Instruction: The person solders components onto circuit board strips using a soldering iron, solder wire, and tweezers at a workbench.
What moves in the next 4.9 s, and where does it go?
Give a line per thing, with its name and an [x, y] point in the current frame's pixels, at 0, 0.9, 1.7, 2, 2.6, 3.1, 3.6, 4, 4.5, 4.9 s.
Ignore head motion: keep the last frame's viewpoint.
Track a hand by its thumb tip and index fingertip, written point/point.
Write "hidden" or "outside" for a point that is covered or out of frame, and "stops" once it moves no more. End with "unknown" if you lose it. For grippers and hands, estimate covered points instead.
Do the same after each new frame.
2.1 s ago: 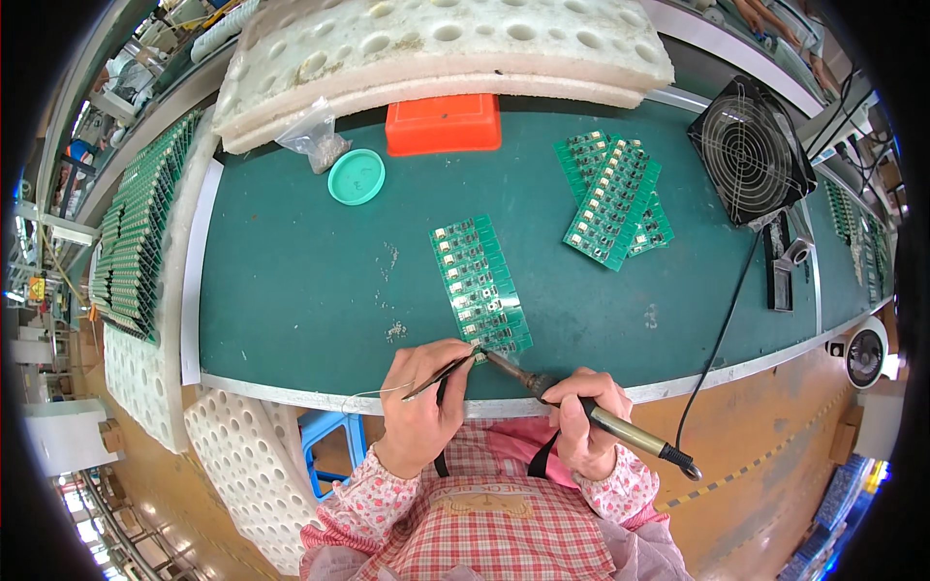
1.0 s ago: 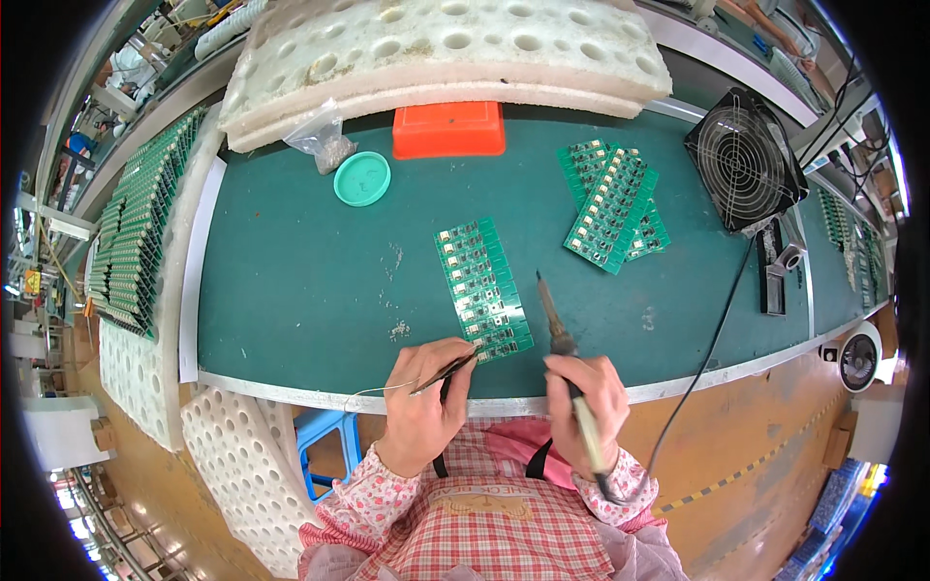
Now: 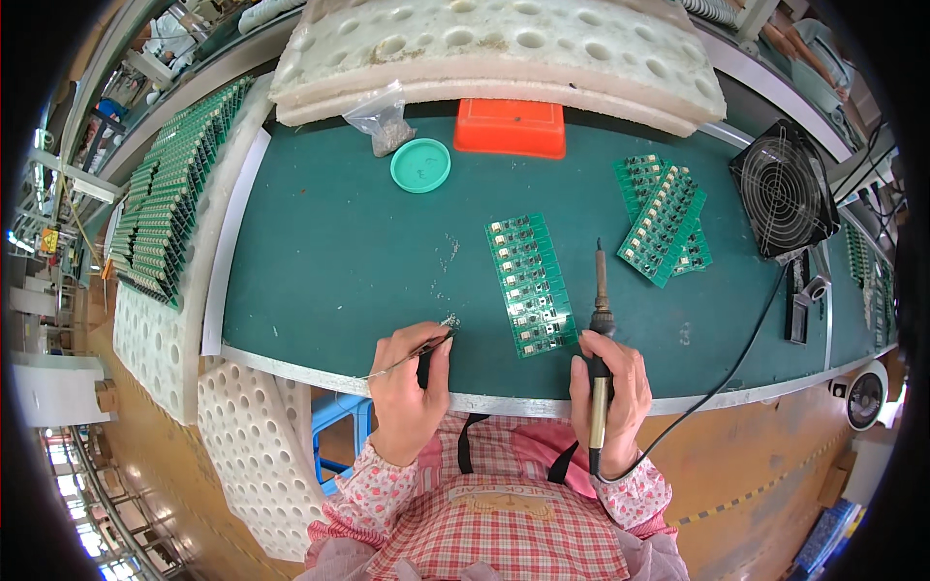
soldering iron: [600, 356] hidden [626, 413] [623, 412] [627, 412] [624, 429] [622, 429] [602, 429] [591, 436] [613, 425]
black tweezers: [413, 354] [413, 354] [481, 376] stops
solder wire: [392, 366] [392, 367] [442, 386] stops
left hand: [440, 342]/[439, 336] [440, 342]/[434, 342] [504, 368]/[509, 358] stops

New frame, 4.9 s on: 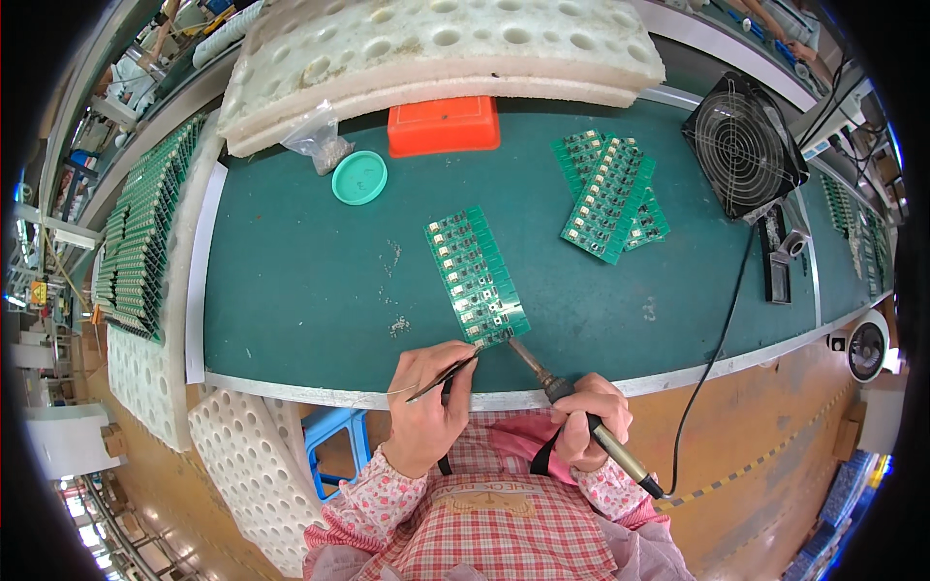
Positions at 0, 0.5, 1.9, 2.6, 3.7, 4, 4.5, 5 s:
soldering iron: [580, 411] [558, 355] [625, 403] [594, 430] [653, 420] [652, 412] [614, 410] [589, 416]
black tweezers: [442, 378] [338, 352] [307, 295] stops
solder wire: [405, 389] [310, 378] [446, 391] [453, 381] [459, 374] [456, 379] [455, 370] [455, 369]
left hand: [464, 363]/[467, 351] [359, 347]/[351, 339] [504, 395]/[490, 402] [507, 384]/[493, 396] [513, 381]/[498, 393] [508, 388]/[494, 398] [511, 373]/[496, 388] [515, 373]/[501, 382]
right hand: [559, 407]/[563, 400] [520, 362]/[541, 324] [600, 398]/[603, 386] [570, 419]/[575, 413] [626, 404]/[631, 401] [630, 399]/[634, 393] [576, 387]/[585, 385] [560, 392]/[564, 390]

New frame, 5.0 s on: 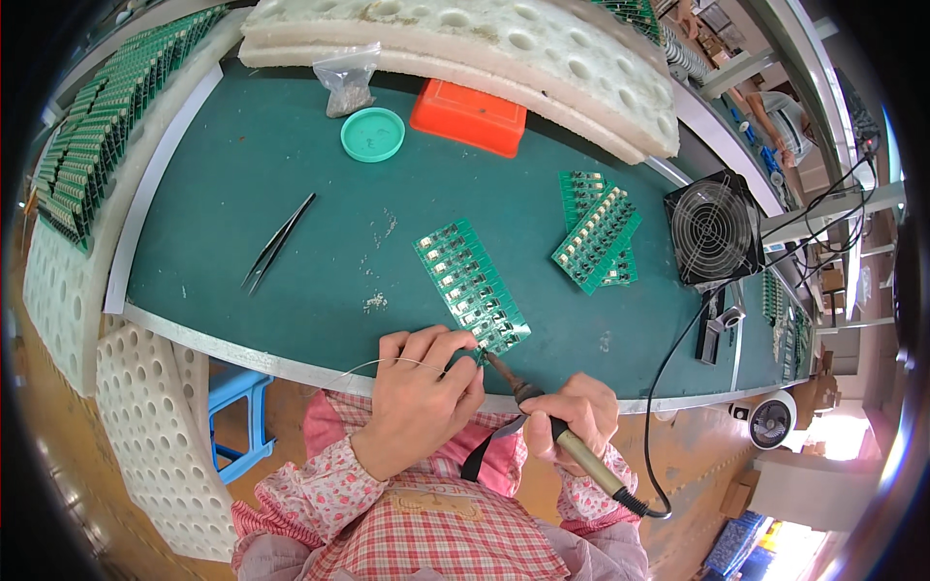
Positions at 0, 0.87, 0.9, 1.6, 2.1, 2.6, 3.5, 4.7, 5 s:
soldering iron: [555, 427] [577, 425] [575, 425] [562, 427] [600, 412] [564, 421] [545, 434] [733, 346] [670, 420]
solder wire: [413, 362] [412, 360] [412, 360] [415, 358] [414, 360] [410, 350] [404, 351] [387, 364] [427, 408]
left hand: [472, 377]/[460, 383] [468, 375]/[457, 378] [470, 377]/[459, 379] [472, 377]/[466, 374] [468, 376]/[461, 377] [469, 366]/[458, 368] [461, 366]/[450, 370] [440, 378]/[431, 372] [478, 407]/[483, 400]
right hand: [529, 402]/[535, 399] [548, 399]/[555, 399] [545, 401]/[552, 400] [532, 403]/[539, 400] [581, 392]/[581, 397] [533, 396]/[542, 394] [510, 407]/[516, 406] [740, 339]/[745, 334] [653, 402]/[659, 395]

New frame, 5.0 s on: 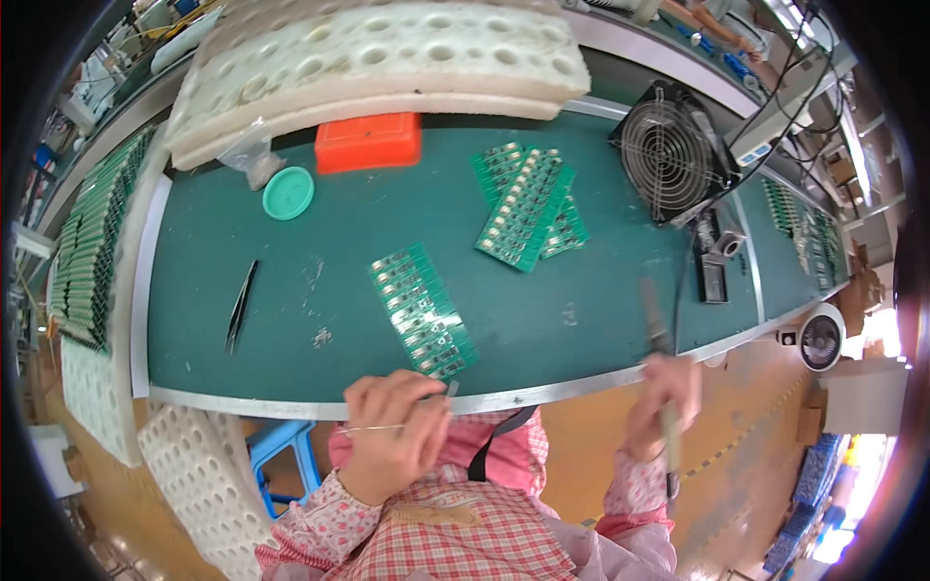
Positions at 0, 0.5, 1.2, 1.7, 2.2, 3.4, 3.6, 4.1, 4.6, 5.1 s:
soldering iron: [664, 385] [491, 422] [538, 407] [534, 408] [535, 412] [568, 402] [547, 424] [534, 428] [559, 417] [534, 401]
solder wire: [391, 426] [381, 444] [359, 404] [361, 403] [362, 403] [365, 404] [365, 402] [364, 406] [362, 403] [360, 386]
left hand: [444, 415]/[441, 408] [433, 445]/[415, 447] [412, 407]/[393, 427] [414, 404]/[397, 421] [413, 403]/[399, 419] [411, 404]/[397, 420] [412, 403]/[398, 418] [412, 402]/[400, 414] [409, 399]/[396, 414] [410, 390]/[398, 399]
right hand: [641, 368]/[642, 361] [489, 438]/[463, 433] [530, 390]/[516, 396] [531, 398]/[515, 399] [531, 400]/[515, 402] [559, 390]/[560, 385] [521, 411]/[534, 402] [501, 409]/[517, 404] [552, 401]/[549, 397] [509, 383]/[514, 385]

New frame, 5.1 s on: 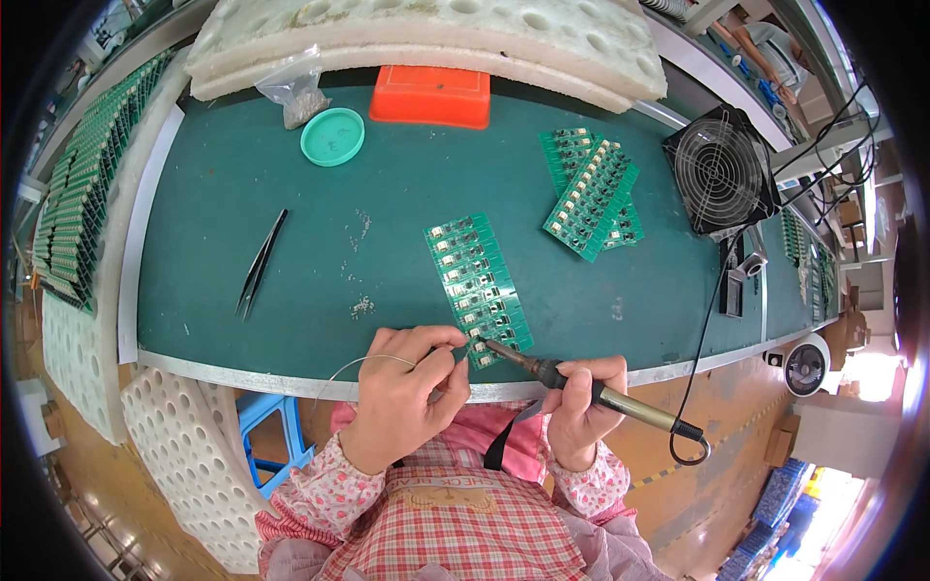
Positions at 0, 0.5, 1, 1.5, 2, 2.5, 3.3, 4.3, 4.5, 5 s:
soldering iron: [590, 389] [591, 395] [578, 409] [587, 412] [570, 422] [528, 442] [624, 402] [561, 417] [545, 425] [591, 410]
solder wire: [403, 359] [402, 360] [403, 359] [404, 360] [409, 361] [411, 358] [426, 353] [427, 360] [426, 361] [418, 353]
left hand: [458, 367]/[446, 376] [458, 368]/[443, 382] [463, 366]/[448, 377] [463, 368]/[448, 378] [469, 367]/[455, 372] [468, 366]/[457, 368] [492, 361]/[470, 360] [481, 358]/[469, 362] [479, 360]/[467, 364] [474, 357]/[461, 356]
right hand: [571, 369]/[569, 371] [574, 378]/[571, 376] [548, 388]/[561, 385] [561, 393]/[568, 388] [538, 400]/[553, 394] [505, 410]/[512, 410] [600, 374]/[609, 372] [531, 386]/[546, 387] [522, 393]/[531, 396] [554, 382]/[572, 382]

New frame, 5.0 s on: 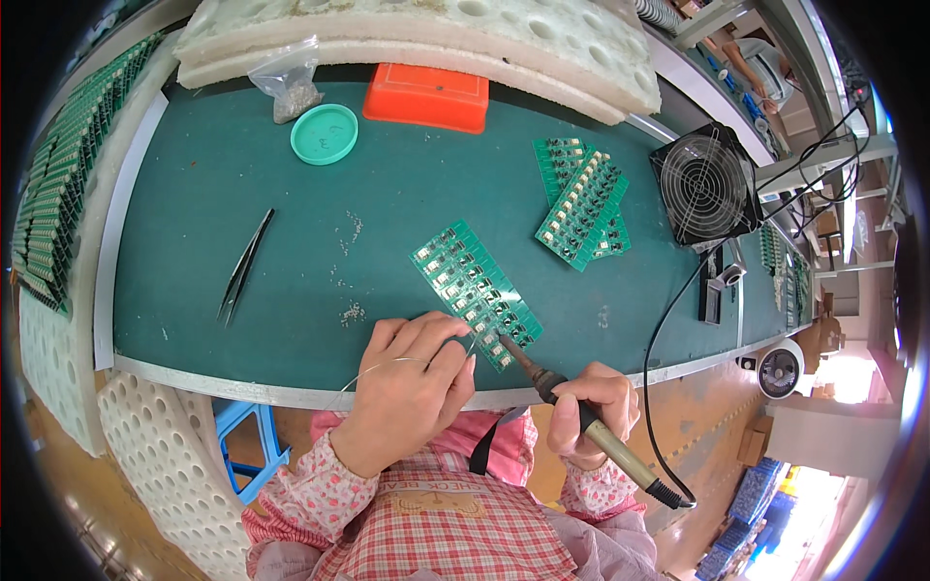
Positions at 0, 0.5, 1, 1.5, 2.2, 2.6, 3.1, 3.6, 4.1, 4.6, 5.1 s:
soldering iron: [584, 417] [565, 407] [537, 419] [571, 412] [549, 395] [517, 418] [590, 403] [576, 411] [547, 403] [514, 422] [575, 403]
solder wire: [408, 360] [406, 347] [406, 349] [400, 348] [397, 333] [395, 338] [392, 325] [385, 345] [395, 343] [395, 346] [389, 337]
green circuit board strip: [477, 293] [477, 293] [477, 293] [477, 293] [477, 294] [481, 290] [480, 291] [482, 313] stops
left hand: [464, 365]/[452, 364] [460, 352]/[448, 356] [459, 353]/[448, 354] [456, 354]/[447, 350] [453, 339]/[444, 338] [450, 343]/[442, 335] [456, 331]/[446, 326] [443, 351]/[429, 356] [451, 345]/[439, 346] [445, 349]/[437, 346] [447, 345]/[435, 340]
right hand: [547, 389]/[565, 389] [525, 376]/[544, 377] [508, 384]/[522, 386] [532, 381]/[552, 381] [507, 363]/[528, 364] [490, 380]/[501, 381] [553, 373]/[569, 376] [534, 380]/[557, 377] [505, 372]/[525, 373] [491, 388]/[499, 390] [528, 369]/[549, 371]

